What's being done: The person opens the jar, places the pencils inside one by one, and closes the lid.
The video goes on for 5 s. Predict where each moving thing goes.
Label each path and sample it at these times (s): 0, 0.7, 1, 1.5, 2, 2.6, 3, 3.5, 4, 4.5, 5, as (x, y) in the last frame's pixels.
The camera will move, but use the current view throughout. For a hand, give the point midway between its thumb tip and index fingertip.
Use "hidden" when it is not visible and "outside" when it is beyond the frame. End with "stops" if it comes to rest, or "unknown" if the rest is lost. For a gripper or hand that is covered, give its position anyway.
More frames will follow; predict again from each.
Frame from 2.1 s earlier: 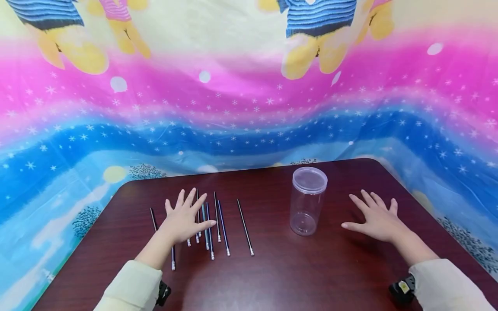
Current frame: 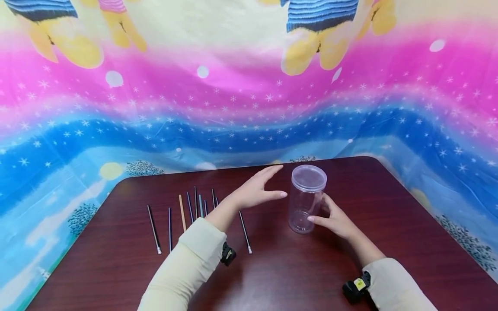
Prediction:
left hand: (287, 179) (308, 172) (312, 174) (313, 177) (314, 178) (313, 176) (317, 179) (315, 178) (310, 176) (314, 180) (318, 178)

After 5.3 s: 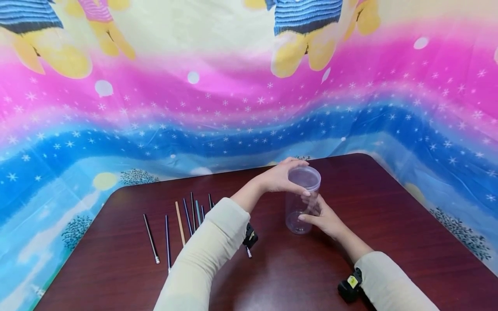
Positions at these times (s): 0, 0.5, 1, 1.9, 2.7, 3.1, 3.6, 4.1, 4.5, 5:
left hand: (312, 178) (309, 176) (309, 178) (307, 175) (310, 176) (311, 177) (308, 175) (308, 175) (309, 173) (303, 172)

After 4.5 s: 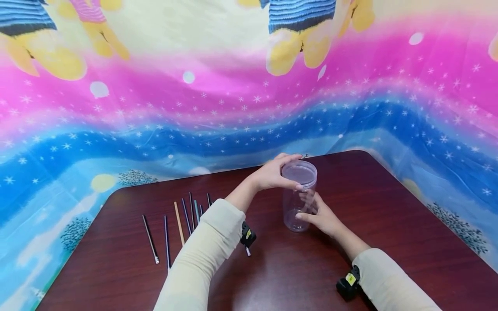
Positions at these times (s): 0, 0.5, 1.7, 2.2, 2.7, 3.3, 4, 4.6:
clear round jar lid: (299, 173) (294, 171) (265, 215) (262, 247) (263, 268) (264, 278) stops
left hand: (305, 171) (299, 170) (269, 215) (268, 247) (267, 271) (269, 280) (268, 281) (267, 271)

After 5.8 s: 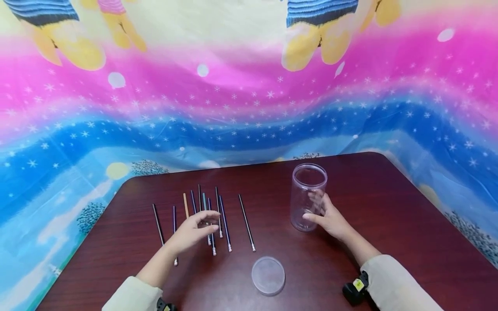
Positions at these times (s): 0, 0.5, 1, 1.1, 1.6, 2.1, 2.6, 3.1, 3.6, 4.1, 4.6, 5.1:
black striped pencil: (159, 226) (159, 226) (159, 226) (159, 226) (158, 227) (156, 227) (154, 229) (152, 233) (152, 228) (164, 213) (190, 200) (219, 189)
left hand: (221, 222) (196, 216) (175, 216) (172, 217) (164, 220) (158, 219) (154, 223) (154, 228) (154, 221) (165, 206) (191, 191) (220, 178)

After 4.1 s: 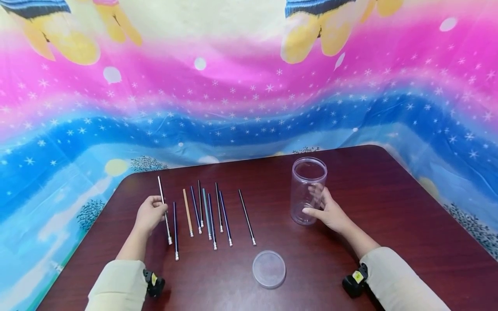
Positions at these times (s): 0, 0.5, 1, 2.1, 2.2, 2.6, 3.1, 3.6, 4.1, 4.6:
black striped pencil: (164, 210) (190, 196) (218, 185) (263, 147) (267, 142) (278, 133) (289, 147) (294, 160) (304, 189) (304, 189)
left hand: (165, 202) (191, 187) (220, 174) (264, 135) (268, 130) (277, 122) (290, 137) (299, 142) (300, 147) (296, 150)

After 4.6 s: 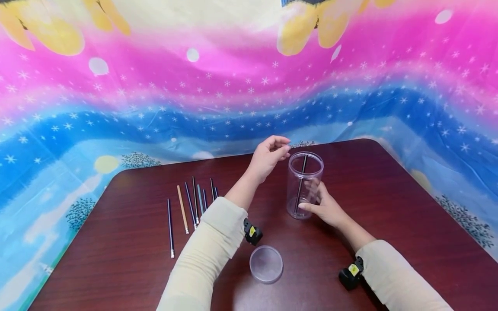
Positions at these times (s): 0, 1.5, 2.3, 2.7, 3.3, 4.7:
blue striped pencil: (170, 228) (170, 228) (170, 228) (170, 228) (169, 230) (154, 235)
left hand: (292, 145) (238, 178) (191, 202) (179, 210) (170, 215) (164, 220)

